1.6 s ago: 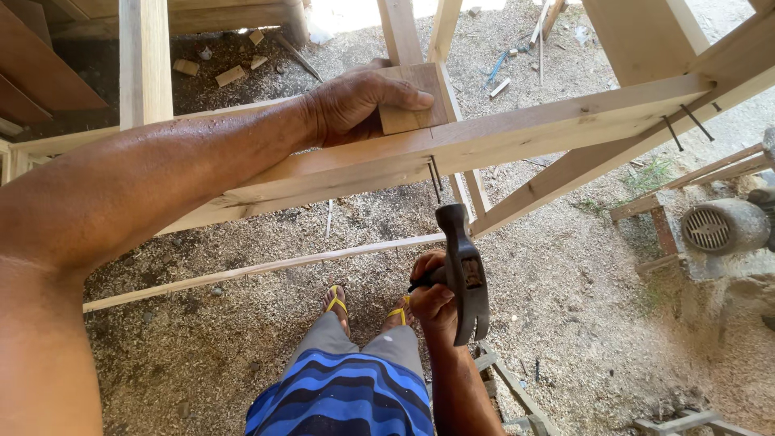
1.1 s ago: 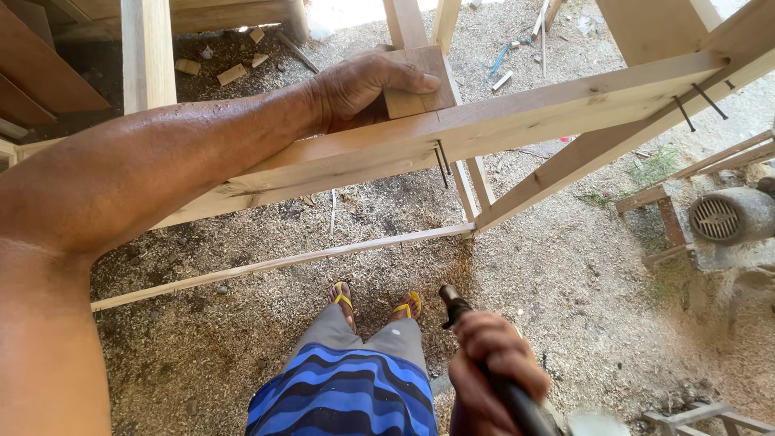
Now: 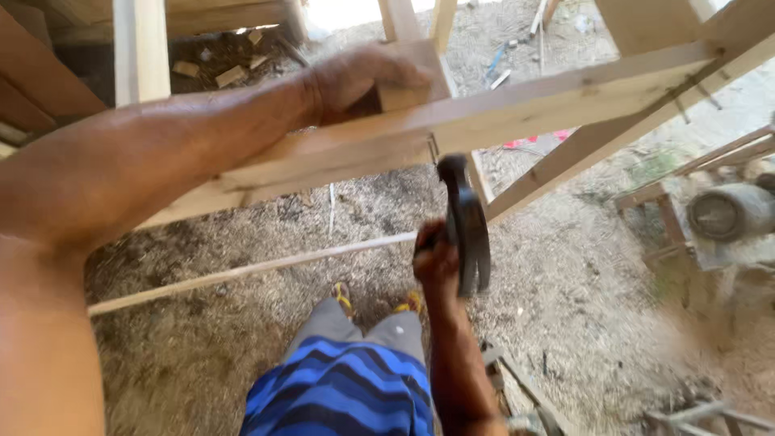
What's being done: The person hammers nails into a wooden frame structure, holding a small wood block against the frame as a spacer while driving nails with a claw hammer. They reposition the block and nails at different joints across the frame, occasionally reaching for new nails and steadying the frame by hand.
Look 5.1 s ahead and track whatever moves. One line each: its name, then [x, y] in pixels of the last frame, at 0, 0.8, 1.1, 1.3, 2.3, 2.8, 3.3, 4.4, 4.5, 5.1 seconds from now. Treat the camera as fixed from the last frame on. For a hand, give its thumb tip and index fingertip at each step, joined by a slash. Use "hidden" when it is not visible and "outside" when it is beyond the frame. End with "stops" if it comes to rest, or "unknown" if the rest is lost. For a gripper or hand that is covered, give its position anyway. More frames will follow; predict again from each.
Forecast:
black claw hammer: [460, 230] [474, 292] [444, 290] [447, 276] [463, 307] [453, 359] [426, 243] [452, 244] [469, 319] [478, 252]
small square wood block: [409, 76] [417, 79] [424, 80] [411, 72] [416, 69] [422, 75] [425, 75] [433, 78] [430, 71] [427, 60]
left hand: [422, 88]/[422, 98] [436, 84]/[435, 99] [431, 87]/[429, 110] [412, 75]/[408, 71] [429, 60]/[421, 56] [437, 75]/[437, 90] [438, 76]/[426, 97] [442, 71]/[438, 98] [448, 70]/[442, 90] [444, 58]/[409, 23]
right hand: [430, 254]/[430, 261] [458, 310]/[436, 272] [428, 308]/[409, 281] [437, 302]/[415, 276] [450, 311]/[413, 281] [450, 350]/[414, 308] [430, 281]/[397, 260] [436, 263]/[408, 251] [445, 289]/[416, 261] [473, 276]/[443, 266]

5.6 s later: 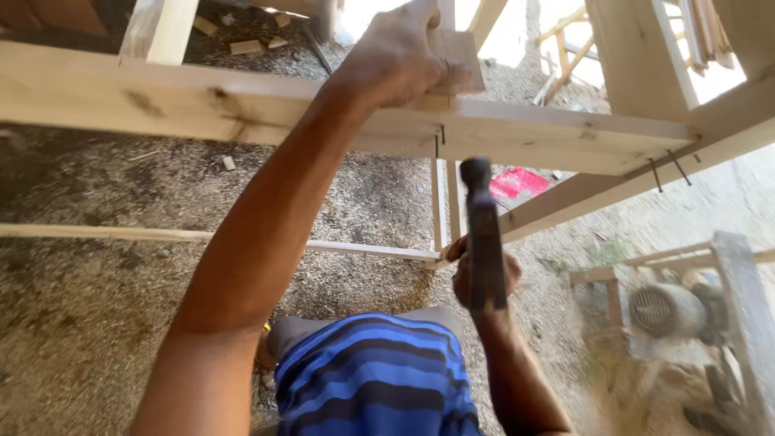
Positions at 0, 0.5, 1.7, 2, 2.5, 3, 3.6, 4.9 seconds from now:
black claw hammer: [482, 240] [441, 213] [450, 292] [449, 222] [492, 301] [447, 186] [448, 173] [450, 214]
left hand: [470, 70]/[438, 6] [462, 69]/[451, 34] [459, 71]/[447, 25] [446, 70]/[435, 42] [458, 70]/[444, 24] [462, 64]/[446, 31] [454, 69]/[442, 22] [455, 71]/[442, 35]
right hand: [462, 239]/[451, 235] [434, 225]/[441, 227] [447, 246]/[464, 242] [472, 223]/[479, 224] [479, 241]/[494, 244] [473, 199]/[480, 197] [470, 194]/[475, 199] [469, 226]/[479, 224]

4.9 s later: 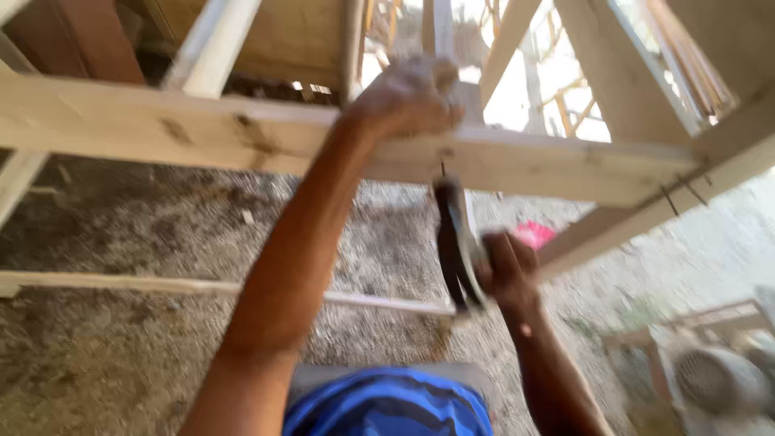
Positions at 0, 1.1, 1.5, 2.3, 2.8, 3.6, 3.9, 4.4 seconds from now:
black claw hammer: [463, 249] [482, 295] [497, 325] [445, 238] [707, 392] outside [738, 131] [670, 46]
small square wood block: [463, 104] [461, 106] [462, 108] [459, 111] [745, 255] [748, 163] [701, 108] [630, 49]
left hand: [461, 109]/[448, 82] [461, 115]/[450, 79] [451, 123]/[449, 81] [453, 121]/[448, 77] [713, 254]/[745, 225] [742, 152]/[735, 151] [696, 97]/[691, 99] [623, 39]/[617, 43]
right hand: [483, 262]/[493, 259] [471, 257]/[481, 265] [465, 264]/[474, 266] [451, 244]/[454, 247] [702, 391]/[633, 347] outside/[770, 236] [734, 141]/[731, 161] [667, 54]/[666, 66]

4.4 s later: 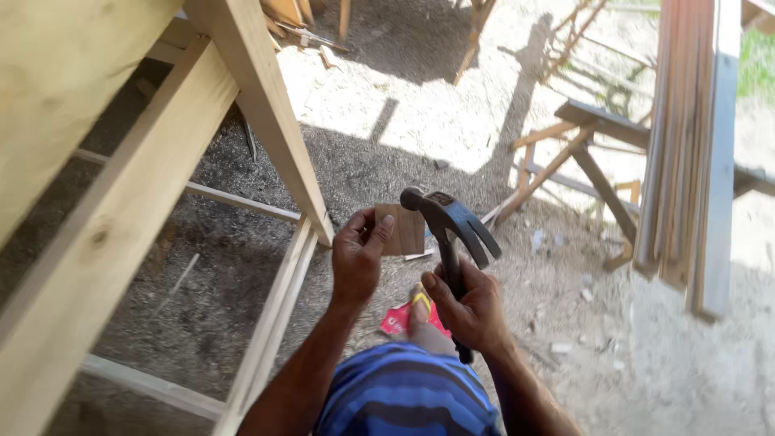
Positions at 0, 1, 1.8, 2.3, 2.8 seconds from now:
black claw hammer: [448, 251] outside outside outside outside
small square wood block: [401, 229] outside outside outside outside
left hand: [385, 214]/[390, 210] outside outside outside outside
right hand: [425, 272]/[435, 281] outside outside outside outside

